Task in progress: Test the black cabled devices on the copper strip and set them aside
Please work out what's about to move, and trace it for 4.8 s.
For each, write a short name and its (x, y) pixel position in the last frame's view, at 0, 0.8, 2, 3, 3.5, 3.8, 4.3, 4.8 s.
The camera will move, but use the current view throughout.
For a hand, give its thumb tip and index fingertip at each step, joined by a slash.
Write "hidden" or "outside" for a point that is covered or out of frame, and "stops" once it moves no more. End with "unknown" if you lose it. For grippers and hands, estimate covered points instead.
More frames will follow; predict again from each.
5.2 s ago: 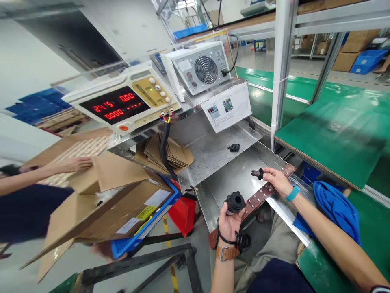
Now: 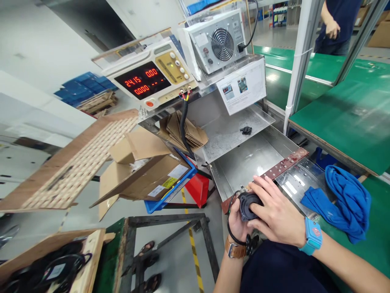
black cylindrical pump with cable: (249, 206) (249, 203) (253, 200) (259, 201) (258, 202) (259, 200) (256, 200) (266, 199)
left hand: (238, 198)/(247, 192) (241, 196)/(249, 191) (243, 195)/(253, 189) (247, 194)/(256, 190) (248, 195)/(258, 189) (247, 194)/(256, 190) (246, 195)/(254, 190) (248, 193)/(257, 186)
right hand: (249, 222)/(253, 214) (252, 217)/(251, 207) (257, 215)/(259, 210) (260, 213)/(260, 207) (259, 216)/(260, 208) (263, 213)/(261, 206) (260, 217)/(262, 209) (377, 251)/(367, 251)

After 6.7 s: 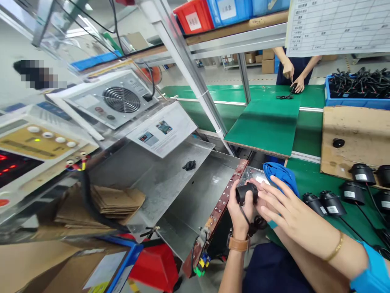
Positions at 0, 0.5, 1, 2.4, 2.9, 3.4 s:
black cylindrical pump with cable: (246, 194) hidden hidden hidden hidden (228, 208)
right hand: (271, 215)/(256, 211) (292, 177)/(276, 172) (307, 179)/(286, 170) (253, 188)/(250, 177) (261, 192)/(258, 188) (268, 205)/(259, 196)

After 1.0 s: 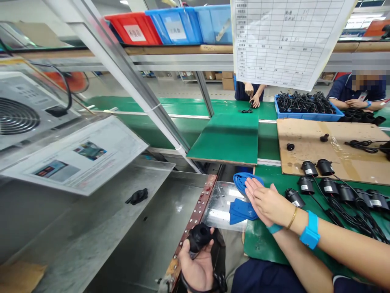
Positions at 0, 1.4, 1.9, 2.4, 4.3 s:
blue cloth: (244, 198) (244, 198) (244, 198) (244, 198) (246, 205)
right hand: (271, 183)/(252, 179) (224, 205)/(219, 194) (232, 207)/(228, 203) (241, 218)/(231, 211) (245, 196)/(245, 196)

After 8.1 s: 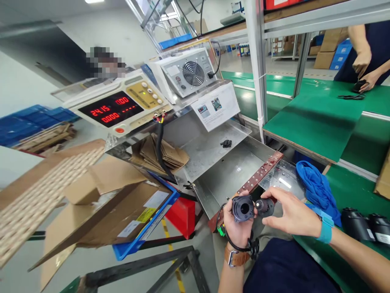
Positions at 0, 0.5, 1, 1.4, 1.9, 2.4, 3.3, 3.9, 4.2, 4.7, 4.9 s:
black cylindrical pump with cable: (243, 208) (244, 207) (245, 207) (248, 208) (258, 207) (258, 208) (259, 209) (257, 214) (257, 209) (258, 212) (258, 213)
small black impeller rotor: (264, 207) (264, 205) (262, 206) (263, 207) (270, 208) (272, 209) (272, 210) (271, 213) (270, 208) (271, 212) (271, 214)
left hand: (233, 198)/(247, 194) (233, 200)/(242, 194) (239, 202)/(241, 196) (244, 202)/(246, 195) (251, 201)/(253, 194) (250, 203)/(254, 196) (251, 204)/(256, 202) (249, 207)/(254, 204) (250, 203)/(253, 200) (249, 205)/(253, 202) (250, 207)/(254, 204)
right hand: (267, 220)/(263, 202) (270, 212)/(267, 203) (272, 208)/(267, 206) (271, 210)/(265, 207) (270, 217)/(266, 197) (270, 220)/(269, 203) (272, 220)/(269, 203) (271, 221)/(269, 210) (270, 217)/(267, 201) (271, 222)/(267, 205) (270, 219)/(267, 207)

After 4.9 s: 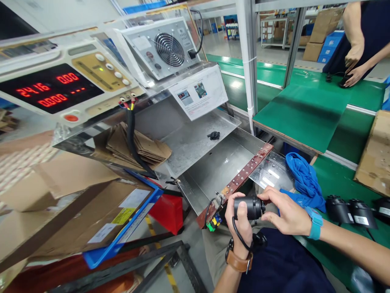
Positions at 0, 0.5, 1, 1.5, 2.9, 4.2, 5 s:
black cylindrical pump with cable: (249, 208) (245, 208) (241, 210) (236, 198) (225, 198) (236, 195) (239, 194)
small black impeller rotor: (263, 208) (258, 207) (255, 208) hidden hidden hidden hidden
blue cloth: (305, 181) (305, 181) (305, 181) (294, 186) (295, 186) (294, 193) (294, 197)
left hand: (241, 203)/(244, 198) (235, 204)/(240, 198) (230, 206)/(236, 200) (222, 197)/(233, 193) (231, 200)/(218, 193) (241, 196)/(229, 190) (244, 196)/(232, 190)
right hand: (261, 215)/(258, 202) (259, 216)/(257, 204) (259, 202)/(256, 207) (292, 177)/(301, 172) (293, 172)/(297, 175) (295, 182)/(299, 188) (292, 181)/(296, 184)

